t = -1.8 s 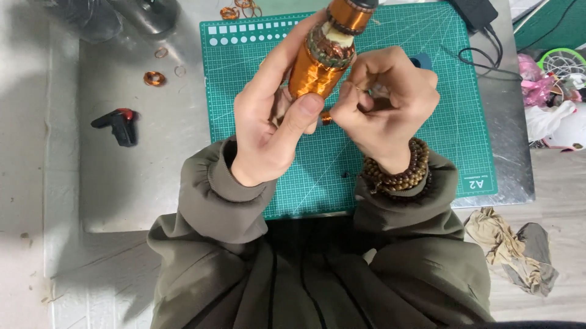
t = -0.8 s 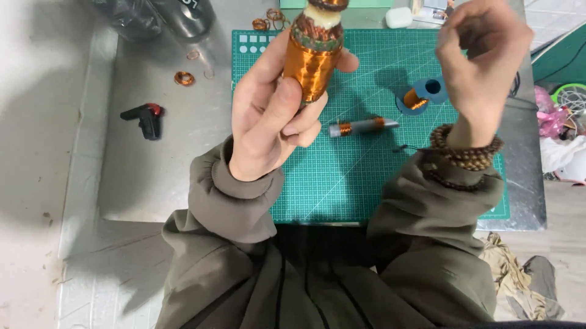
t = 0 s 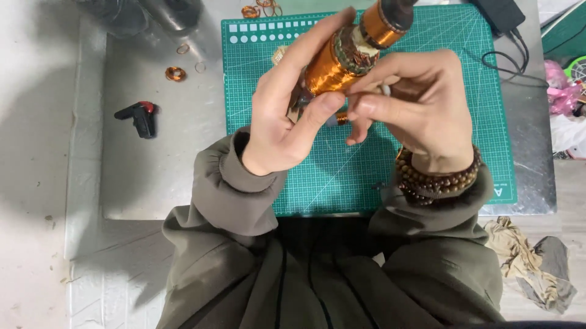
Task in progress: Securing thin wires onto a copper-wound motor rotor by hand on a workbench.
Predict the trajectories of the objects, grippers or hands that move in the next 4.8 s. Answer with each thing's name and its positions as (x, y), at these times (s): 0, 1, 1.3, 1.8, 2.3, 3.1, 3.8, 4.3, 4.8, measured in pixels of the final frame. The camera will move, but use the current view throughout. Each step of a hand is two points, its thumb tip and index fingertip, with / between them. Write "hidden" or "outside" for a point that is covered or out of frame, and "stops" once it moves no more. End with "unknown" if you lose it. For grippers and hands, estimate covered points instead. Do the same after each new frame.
copper-wound motor rotor: (342, 60) (349, 47) (349, 43) (351, 45) (352, 41) (354, 43) (355, 47) (350, 50) (354, 53)
left hand: (332, 101)/(334, 24) (321, 80)/(343, 17) (320, 72)/(337, 4) (327, 82)/(339, 13) (335, 77)/(345, 20) (336, 83)/(345, 19) (328, 80)/(341, 17) (324, 81)/(339, 27) (339, 87)/(349, 24)
right hand: (358, 105)/(347, 90) (361, 77)/(364, 85) (360, 67)/(365, 78) (362, 78)/(366, 86) (358, 75)/(367, 82) (358, 77)/(369, 87) (356, 83)/(364, 90) (360, 83)/(366, 90) (356, 92)/(366, 93)

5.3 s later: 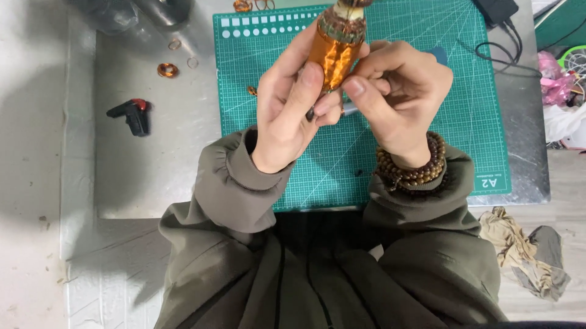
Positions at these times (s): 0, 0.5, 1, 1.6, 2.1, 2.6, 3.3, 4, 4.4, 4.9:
copper-wound motor rotor: (335, 47) (343, 47) (345, 41) (340, 39) (332, 46) (335, 59) (280, 55) (206, 54) (213, 53) (220, 46)
left hand: (312, 80)/(325, 23) (315, 74)/(331, 16) (326, 76)/(335, 16) (310, 74)/(326, 6) (319, 79)/(312, 19) (320, 97)/(324, 24) (264, 96)/(256, 17) (196, 93)/(176, 17) (202, 93)/(187, 14) (207, 87)/(192, 10)
right hand: (350, 81)/(357, 86) (346, 80)/(356, 84) (348, 75)/(362, 85) (349, 73)/(353, 80) (350, 74)/(356, 73) (356, 67)/(357, 76) (404, 16)/(398, 32) outside/(455, 8) outside/(497, 1) outside

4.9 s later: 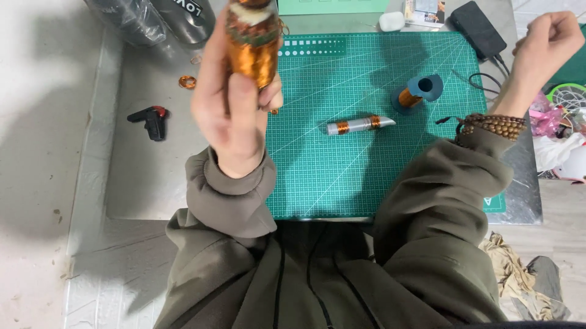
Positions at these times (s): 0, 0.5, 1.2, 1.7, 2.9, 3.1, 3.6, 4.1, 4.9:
copper-wound motor rotor: (254, 48) (335, 50) (348, 65) (348, 67) (347, 62) (345, 62) (349, 65) stops
thin copper wire: hidden hidden (349, 96) (377, 102) (353, 96) (351, 95) hidden hidden hidden
left hand: (241, 80)/(233, 19) (319, 73)/(322, 20) (332, 87)/(341, 31) (329, 88)/(343, 40) (326, 88)/(338, 39) (326, 88)/(335, 39) (330, 92)/(344, 44) (323, 82)/(341, 38) (326, 87)/(345, 42)
right hand: (543, 18)/(535, 33) (457, 69)/(461, 27) (353, 95)/(351, 95) (354, 94)/(357, 99) (360, 89)/(362, 97) (357, 92)/(359, 96) (359, 92)/(362, 97) (353, 92)/(355, 94) (360, 92)/(362, 98)

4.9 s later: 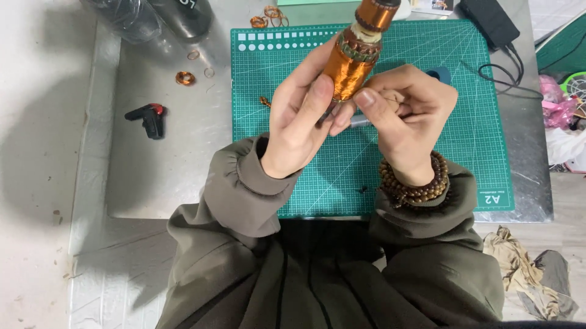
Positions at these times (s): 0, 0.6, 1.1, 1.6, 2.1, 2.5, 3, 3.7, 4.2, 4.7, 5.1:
copper-wound motor rotor: (351, 64) (352, 63) (356, 61) (349, 58) (358, 61) (352, 60) (359, 58) (360, 58) (355, 54) (360, 52) (351, 44)
left hand: (324, 85)/(345, 35) (333, 93)/(347, 38) (327, 83)/(344, 29) (324, 80)/(349, 37) (343, 96)/(347, 38) (330, 89)/(342, 39) (333, 83)/(348, 32) (329, 80)/(347, 33) (335, 86)/(347, 35) (328, 81)/(346, 29) (334, 78)/(346, 29)
right hand: (360, 90)/(363, 96) (365, 93)/(370, 101) (358, 88)/(362, 94) (361, 83)/(367, 91) (365, 89)/(369, 94) (364, 89)/(368, 97) (356, 87)/(362, 97) (361, 87)/(366, 93) (364, 85)/(367, 93) (361, 84)/(365, 92) (360, 74)/(365, 85)

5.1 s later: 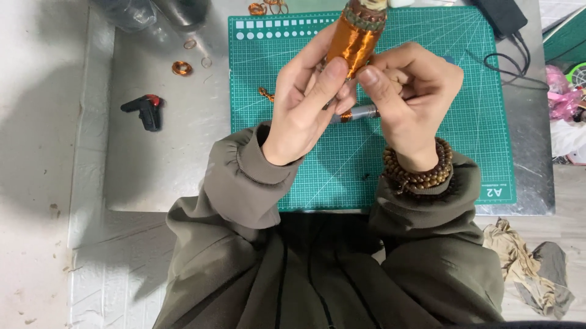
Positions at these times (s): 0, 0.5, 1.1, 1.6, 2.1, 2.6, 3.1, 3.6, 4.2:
copper-wound motor rotor: (355, 37) (357, 44) (354, 41) (356, 46) (364, 45) (366, 49) (372, 36) (360, 41) (363, 45)
left hand: (337, 73)/(350, 21) (324, 64)/(350, 15) (328, 66)/(346, 19) (330, 66)/(357, 27) (342, 84)/(352, 25) (338, 76)/(359, 29) (349, 79)/(356, 16) (339, 74)/(354, 22) (349, 84)/(355, 23)
right hand: (364, 68)/(368, 80) (358, 75)/(362, 83) (358, 72)/(363, 82) (361, 76)/(366, 86) (365, 77)/(372, 87) (370, 81)/(376, 90) (368, 72)/(377, 84) stops

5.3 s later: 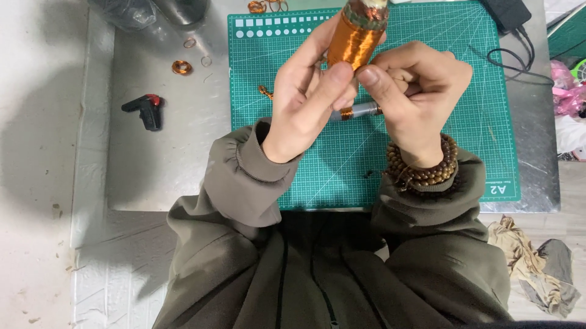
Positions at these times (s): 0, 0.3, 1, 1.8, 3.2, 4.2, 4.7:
copper-wound motor rotor: (357, 35) (357, 39) (355, 42) (354, 39) (360, 47) (365, 41) (334, 33)
thin copper wire: hidden hidden (318, 236) (322, 232) (324, 222) (366, 161) (364, 71)
left hand: (344, 74)/(352, 14) (331, 70)/(349, 18) (330, 74)/(341, 18) (326, 68)/(341, 10) (330, 73)/(348, 21) (344, 79)/(353, 16) (316, 73)/(322, 17)
right hand: (364, 66)/(371, 76) (370, 68)/(374, 77) (363, 75)/(368, 80) (363, 72)/(367, 79) (364, 78)/(371, 85) (368, 75)/(372, 81) (384, 68)/(381, 83)

